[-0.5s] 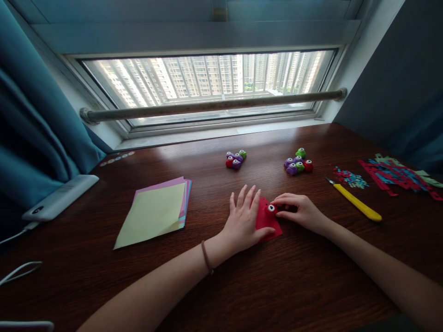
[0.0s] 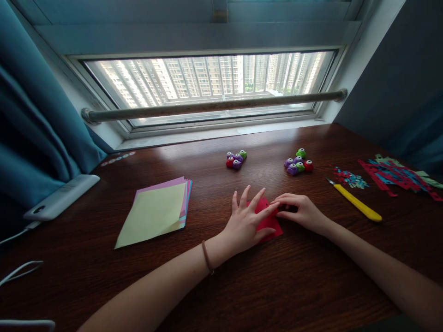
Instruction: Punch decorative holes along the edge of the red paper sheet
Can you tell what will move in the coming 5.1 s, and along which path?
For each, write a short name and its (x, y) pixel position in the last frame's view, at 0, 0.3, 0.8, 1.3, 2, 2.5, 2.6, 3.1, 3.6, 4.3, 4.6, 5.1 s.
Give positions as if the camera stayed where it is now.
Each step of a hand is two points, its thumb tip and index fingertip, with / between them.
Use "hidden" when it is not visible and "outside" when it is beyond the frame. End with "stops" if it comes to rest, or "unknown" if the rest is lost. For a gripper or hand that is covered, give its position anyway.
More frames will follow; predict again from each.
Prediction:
small red craft punch: (272, 212) (271, 211) (270, 208) (269, 209) (270, 209) hidden hidden hidden hidden hidden (272, 211) (295, 176)
left hand: (272, 230)/(278, 203) (273, 229)/(278, 205) (272, 225)/(271, 197) (268, 228)/(263, 203) (275, 230)/(272, 199) (275, 227)/(274, 207) (273, 226)/(273, 209) (270, 222)/(271, 209) (270, 223)/(272, 209) (268, 229)/(275, 206) (268, 229)/(274, 203) (268, 229)/(267, 198)
right hand: (277, 215)/(272, 207) (278, 210)/(272, 197) (272, 187)/(264, 183) (275, 211)/(270, 196) (278, 200)/(273, 190) (258, 179)/(255, 173) (257, 181)/(255, 174) (261, 185)/(256, 178) (262, 186)/(258, 180) (258, 184)/(255, 188) (276, 218)/(270, 203) (295, 180)/(296, 176)

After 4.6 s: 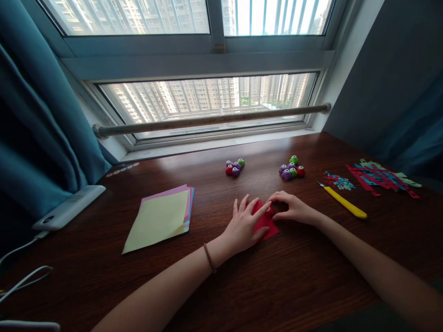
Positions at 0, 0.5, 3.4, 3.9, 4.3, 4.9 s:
small red craft punch: (269, 211) (289, 180) stops
red paper sheet: (263, 223) (264, 224) (264, 224) (255, 218) stops
left hand: (266, 229)/(270, 204) (266, 229)/(264, 200) (268, 231)/(266, 204) (259, 228)/(267, 224) (277, 296)/(286, 263) (278, 286)/(286, 253)
right hand: (273, 218)/(267, 205) (289, 184)/(290, 180) unknown

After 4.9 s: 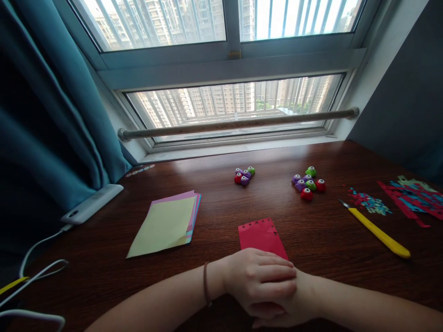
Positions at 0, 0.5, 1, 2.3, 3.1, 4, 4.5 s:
left hand: outside/(297, 293) outside/(294, 289) (285, 331)/(294, 289) (283, 330)/(294, 289) (286, 328)/(292, 288) (284, 328)/(293, 287) outside/(293, 288)
right hand: (257, 326)/(251, 304) (263, 261)/(262, 274) (269, 252)/(274, 248) (277, 261)/(295, 260) (274, 262)/(304, 263) (274, 255)/(285, 252) (275, 262)/(290, 257)

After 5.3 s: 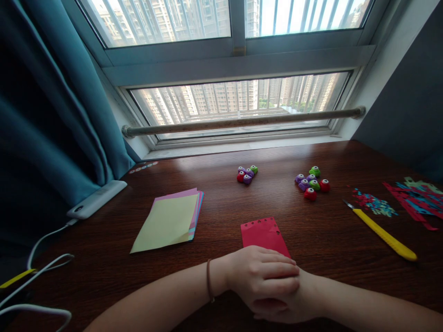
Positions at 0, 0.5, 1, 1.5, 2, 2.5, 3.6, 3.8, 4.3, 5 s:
right hand: (279, 259)/(306, 263) (279, 259)/(297, 258) (272, 257)/(293, 259) (273, 254)/(281, 246) (271, 273)/(290, 275) (274, 259)/(294, 269) (274, 266)/(288, 276) (272, 274)/(289, 275) (265, 281)/(289, 269) (270, 269)/(286, 264)

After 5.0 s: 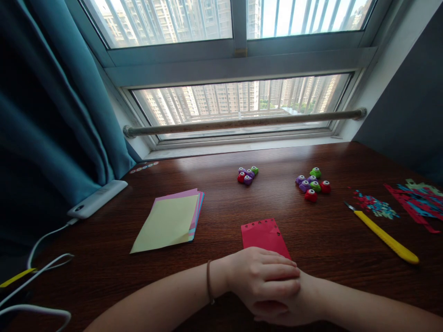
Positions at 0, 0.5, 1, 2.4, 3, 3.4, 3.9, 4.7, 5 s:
left hand: (288, 331)/(297, 290) outside/(298, 289) outside/(297, 288) (288, 331)/(298, 288) outside/(298, 288) outside/(297, 289) (289, 318)/(298, 288) (288, 321)/(298, 290) outside/(297, 288)
right hand: (270, 271)/(287, 266) (273, 273)/(291, 267) (275, 270)/(289, 269) (263, 272)/(288, 267) (269, 269)/(288, 271) (258, 280)/(290, 270) (256, 266)/(284, 276) (253, 264)/(273, 285) (262, 265)/(284, 272)

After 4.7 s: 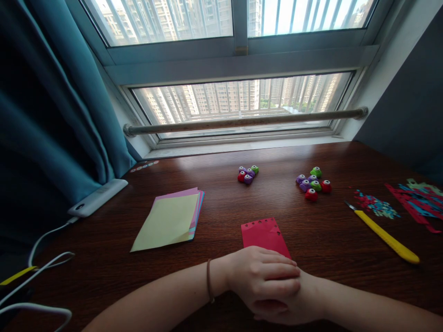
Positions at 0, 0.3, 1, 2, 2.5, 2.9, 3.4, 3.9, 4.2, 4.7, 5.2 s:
left hand: (288, 320)/(298, 289) outside/(297, 288) (289, 331)/(297, 287) (289, 327)/(298, 288) (290, 326)/(298, 288) (288, 316)/(298, 288) (290, 319)/(298, 289) (289, 331)/(296, 289) outside/(297, 289) (288, 322)/(298, 289) (288, 326)/(299, 289)
right hand: (253, 264)/(273, 284) (262, 264)/(284, 272) (260, 272)/(285, 262) (265, 253)/(287, 264) (278, 262)/(291, 268) (269, 261)/(291, 273) (267, 265)/(290, 278) (261, 251)/(270, 242) (269, 257)/(289, 262) (270, 271)/(294, 273) (267, 270)/(293, 272)

